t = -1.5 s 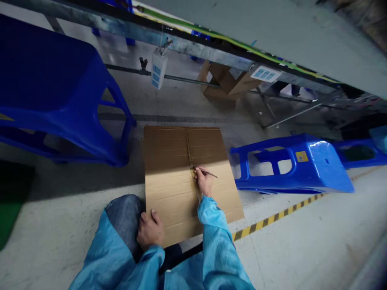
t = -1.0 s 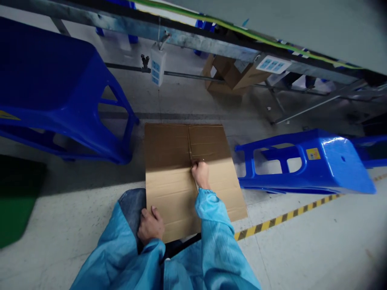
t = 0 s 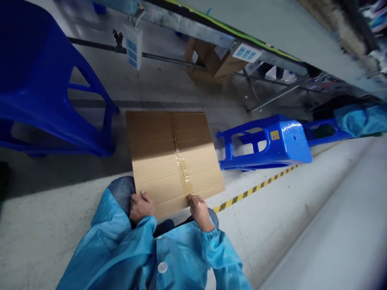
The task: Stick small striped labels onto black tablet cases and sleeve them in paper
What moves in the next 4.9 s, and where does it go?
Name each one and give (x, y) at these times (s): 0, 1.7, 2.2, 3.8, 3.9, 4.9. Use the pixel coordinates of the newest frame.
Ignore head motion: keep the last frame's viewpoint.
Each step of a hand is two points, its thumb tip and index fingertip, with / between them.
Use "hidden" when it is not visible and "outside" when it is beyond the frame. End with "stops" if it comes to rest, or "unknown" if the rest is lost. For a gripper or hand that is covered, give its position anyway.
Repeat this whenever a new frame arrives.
brown cardboard box: (177, 160) (177, 160) (178, 159) (181, 178) (175, 183) (149, 162)
thin metal tweezers: (189, 197) hidden (177, 175) (121, 195) (122, 205) (126, 177)
left hand: (144, 192)/(137, 196) (177, 194)/(178, 185) (172, 182)/(173, 177) (105, 203)/(102, 202) (108, 203)/(108, 201) (118, 180)/(116, 182)
right hand: (185, 198)/(186, 198) (201, 162)/(200, 163) (200, 171)/(198, 174) (185, 166)/(190, 159) (188, 165)/(192, 159) (182, 184)/(186, 180)

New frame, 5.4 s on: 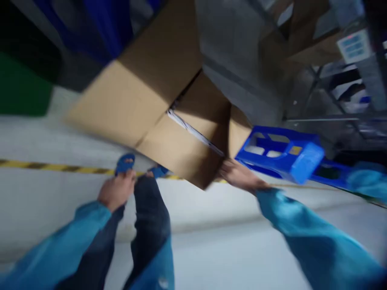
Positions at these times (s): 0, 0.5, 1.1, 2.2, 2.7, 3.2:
brown cardboard box: (190, 131) (194, 149) (200, 151) (220, 174) (231, 184) (263, 240)
thin metal tweezers: hidden hidden hidden (198, 185) (225, 224) (250, 262)
right hand: (218, 178)/(219, 175) (198, 187)/(198, 182) (278, 208)/(276, 208) (233, 202)/(231, 203) (243, 227)/(239, 228) (266, 287)/(261, 289)

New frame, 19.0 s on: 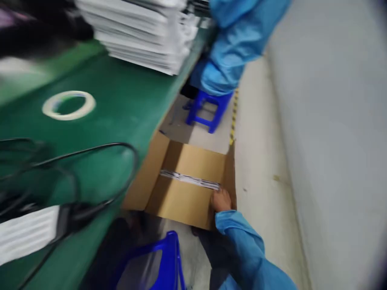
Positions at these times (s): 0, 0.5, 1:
thin metal tweezers: hidden outside (185, 234)

